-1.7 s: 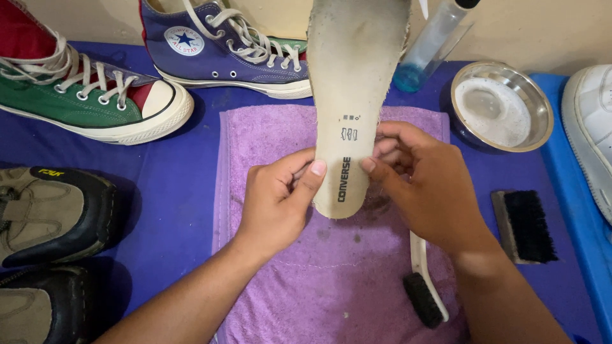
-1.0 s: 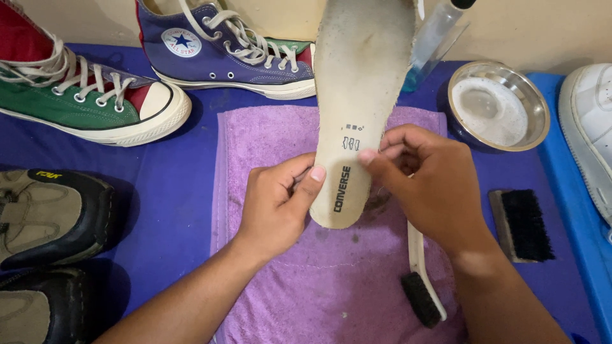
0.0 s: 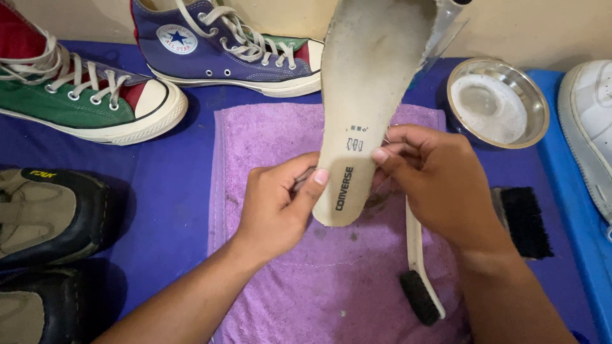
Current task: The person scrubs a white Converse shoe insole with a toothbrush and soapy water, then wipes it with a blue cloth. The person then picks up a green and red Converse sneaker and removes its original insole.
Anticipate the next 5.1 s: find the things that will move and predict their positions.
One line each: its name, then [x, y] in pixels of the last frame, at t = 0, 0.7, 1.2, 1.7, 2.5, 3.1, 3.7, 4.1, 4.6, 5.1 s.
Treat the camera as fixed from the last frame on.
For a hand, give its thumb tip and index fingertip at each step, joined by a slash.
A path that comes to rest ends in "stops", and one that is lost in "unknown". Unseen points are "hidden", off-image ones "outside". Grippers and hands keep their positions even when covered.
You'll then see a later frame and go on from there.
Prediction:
white Converse insole: [366, 96] [359, 94] [371, 98] [374, 101] [403, 79] [386, 86] [375, 90] [367, 92] [374, 91] [408, 75]
left hand: [324, 170]/[340, 165] [322, 169]/[336, 167] [328, 176]/[341, 170] [335, 179]/[343, 176] [316, 163]/[325, 140] [332, 174]/[325, 170] [313, 169]/[325, 174] [322, 168]/[325, 177] [309, 155]/[309, 179] [333, 181]/[327, 154]
right hand: [376, 153]/[369, 147] [382, 147]/[376, 151] [366, 155]/[377, 151] [366, 157]/[366, 124] [392, 137]/[396, 109] [383, 143]/[392, 110] [379, 144]/[389, 110] [379, 144]/[391, 109] [383, 143]/[395, 108] [391, 134]/[410, 108]

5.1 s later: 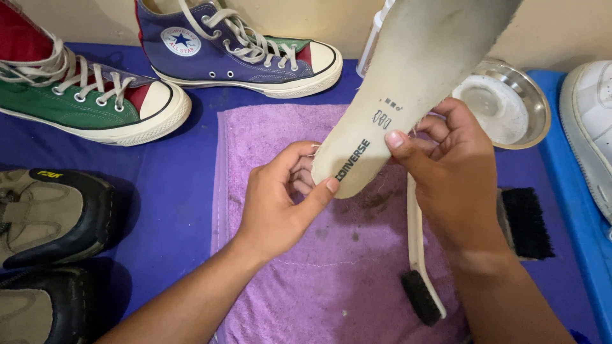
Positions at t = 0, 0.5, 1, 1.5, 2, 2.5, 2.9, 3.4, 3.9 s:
white Converse insole: [408, 76] [413, 78] [414, 79] [407, 85] [388, 116] [338, 94] [338, 90] [352, 83] [366, 110]
left hand: [334, 181]/[328, 155] [328, 186]/[332, 149] [336, 186]/[337, 147] [339, 189]/[335, 151] [241, 124]/[250, 108] [236, 117]/[202, 96] [251, 120]/[220, 96] [255, 130]/[227, 98] [262, 126]/[252, 112]
right hand: [392, 134]/[410, 109] [393, 132]/[414, 115] [395, 132]/[419, 119] [381, 141]/[399, 109] [481, 90]/[495, 81] [423, 107]/[470, 52] [409, 112]/[435, 72] [427, 108]/[464, 79] [452, 97]/[441, 93]

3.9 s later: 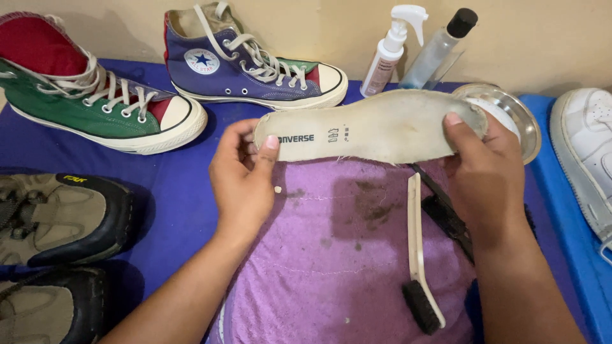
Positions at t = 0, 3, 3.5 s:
white Converse insole: [371, 127] [68, 56] [68, 61]
left hand: [274, 138]/[265, 126] outside outside
right hand: [449, 117]/[439, 113] [382, 152]/[386, 138] [382, 151]/[385, 138]

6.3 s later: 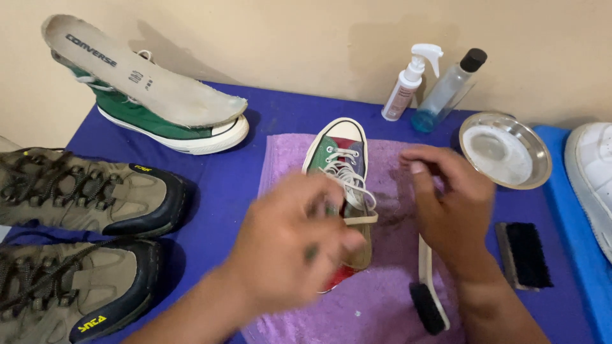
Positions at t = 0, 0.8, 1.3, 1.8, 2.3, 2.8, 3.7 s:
left hand: [359, 236]/[334, 242] [313, 236]/[318, 228] [316, 249]/[334, 231] [327, 253]/[331, 239] [332, 246]/[325, 243] [329, 255]/[317, 232] [299, 237]/[318, 210]
right hand: [421, 163]/[406, 157] [356, 255]/[345, 252] [350, 266]/[356, 268] [325, 284]/[352, 267] [346, 295]/[369, 186] [330, 282]/[356, 215] [387, 213]/[390, 208]

